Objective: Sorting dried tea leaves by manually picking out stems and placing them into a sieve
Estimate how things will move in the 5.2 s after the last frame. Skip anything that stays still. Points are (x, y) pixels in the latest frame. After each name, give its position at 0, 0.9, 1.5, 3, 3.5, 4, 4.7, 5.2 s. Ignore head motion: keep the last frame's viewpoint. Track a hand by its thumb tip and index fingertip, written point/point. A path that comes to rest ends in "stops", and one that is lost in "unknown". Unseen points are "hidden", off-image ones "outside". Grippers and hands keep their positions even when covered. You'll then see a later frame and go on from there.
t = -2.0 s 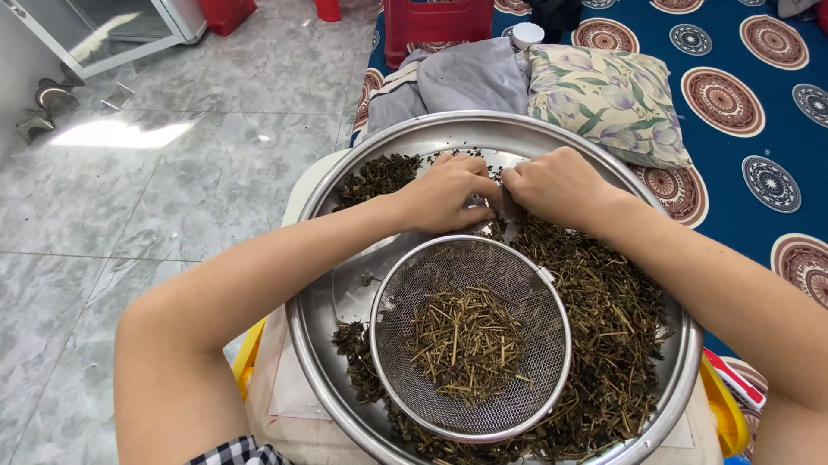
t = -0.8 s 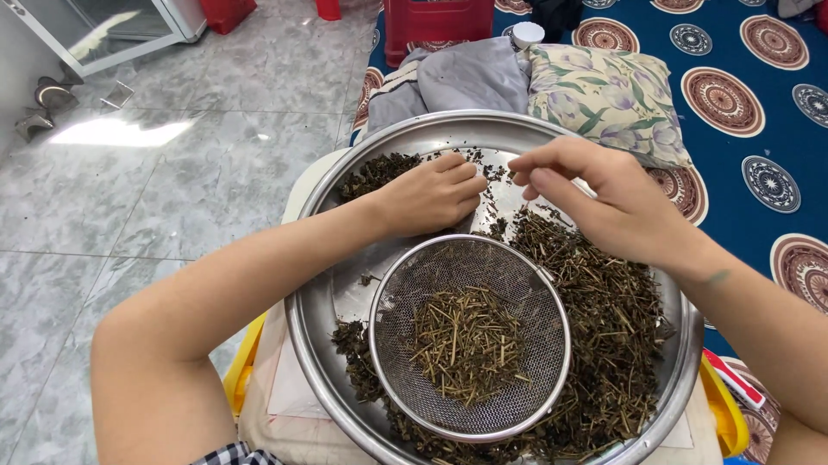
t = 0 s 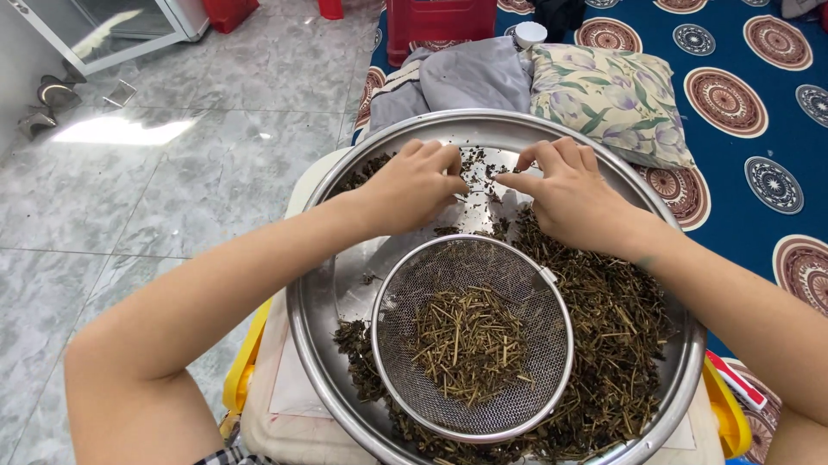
loose dark tea leaf bits: (481, 171) (481, 171) (481, 171) (481, 171) (481, 171) (504, 173) (512, 171) (477, 155)
left hand: (457, 195)/(459, 194) (460, 198)/(456, 200) (469, 200)/(461, 198) (465, 166)/(454, 160) (475, 148)/(471, 146) (496, 190)/(489, 162) (517, 183)/(514, 153) (457, 152)/(455, 146)
right hand: (541, 198)/(502, 183) (549, 185)/(520, 171) (538, 184)/(510, 181) (512, 172)/(523, 170) (520, 191)/(528, 185) (523, 176)/(535, 178) (521, 159)/(509, 158) (518, 165)/(507, 163)

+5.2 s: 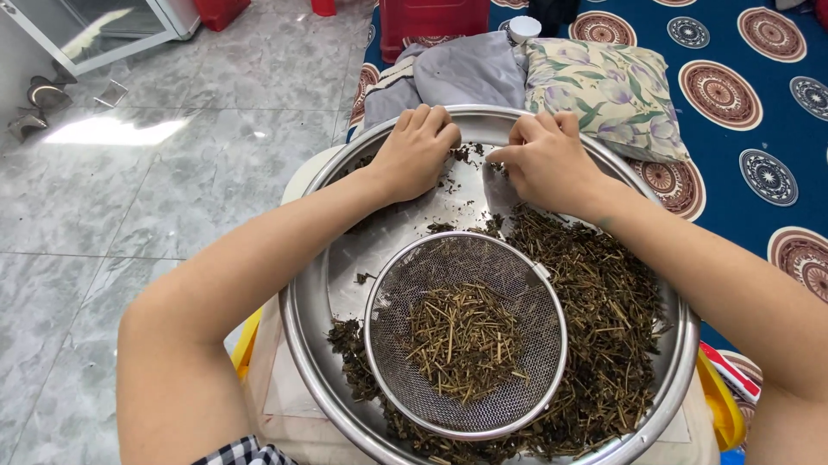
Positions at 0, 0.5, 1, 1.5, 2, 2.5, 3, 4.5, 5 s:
left hand: (449, 150)/(446, 143) (453, 146)/(454, 147) (462, 181)/(476, 191) (461, 179)/(472, 184) (472, 176)/(467, 182) (462, 158)/(453, 163) (467, 162)/(455, 167) (467, 172)/(468, 160) (472, 169)/(467, 166)
right hand: (510, 161)/(499, 160) (508, 177)/(486, 184) (516, 171)/(495, 178) (514, 174)/(498, 181) (513, 171)/(500, 178) (503, 171)/(481, 168) (490, 182)/(483, 177) (484, 166)/(495, 167) (484, 175)/(492, 174)

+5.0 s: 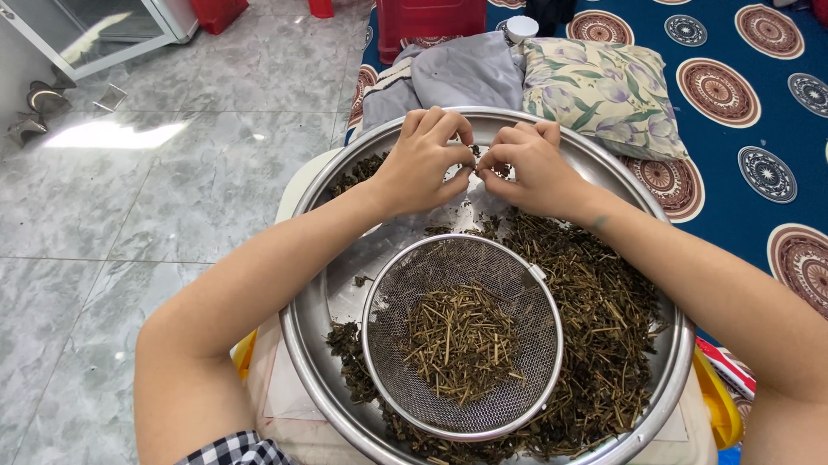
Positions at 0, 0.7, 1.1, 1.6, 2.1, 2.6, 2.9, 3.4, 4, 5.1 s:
small dried tea stem: (475, 169) (475, 170) (476, 173) (475, 176) (475, 174) (480, 172) (471, 232) hidden hidden hidden
loose dark tea leaf bits: (462, 154) (462, 154) (462, 154) (462, 154) (462, 154) (462, 154) (462, 154) (462, 154) (425, 163) hidden
left hand: (468, 170)/(464, 167) (469, 170)/(463, 164) (468, 174)/(463, 172) (471, 173)/(465, 173) (466, 170)/(463, 172) (463, 163)/(458, 163) (439, 140)/(430, 134) (430, 146)/(418, 140) (423, 117)/(417, 123) (438, 157)/(422, 148)
right hand: (481, 177)/(489, 175) (478, 178)/(491, 177) (478, 179)/(489, 178) (477, 182)/(489, 180) (477, 179)/(491, 179) (480, 173)/(492, 173) (471, 238)/(472, 241) (516, 190)/(512, 155) (418, 180)/(434, 146) (489, 80)/(473, 62)

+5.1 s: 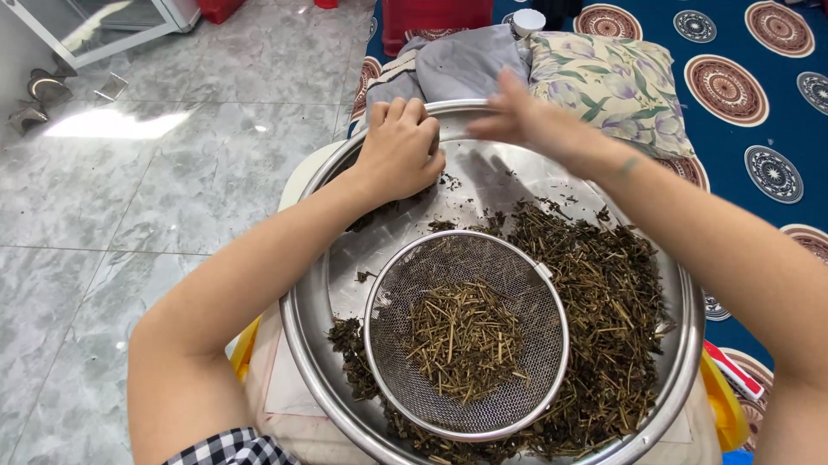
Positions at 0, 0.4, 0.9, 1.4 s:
left hand: (442, 150)/(426, 141) (460, 162)/(469, 119) (474, 202)/(487, 162) (433, 194)/(441, 163)
right hand: (498, 71)/(481, 52) (528, 73)/(502, 112) (553, 79)/(523, 107) (581, 145)/(571, 131)

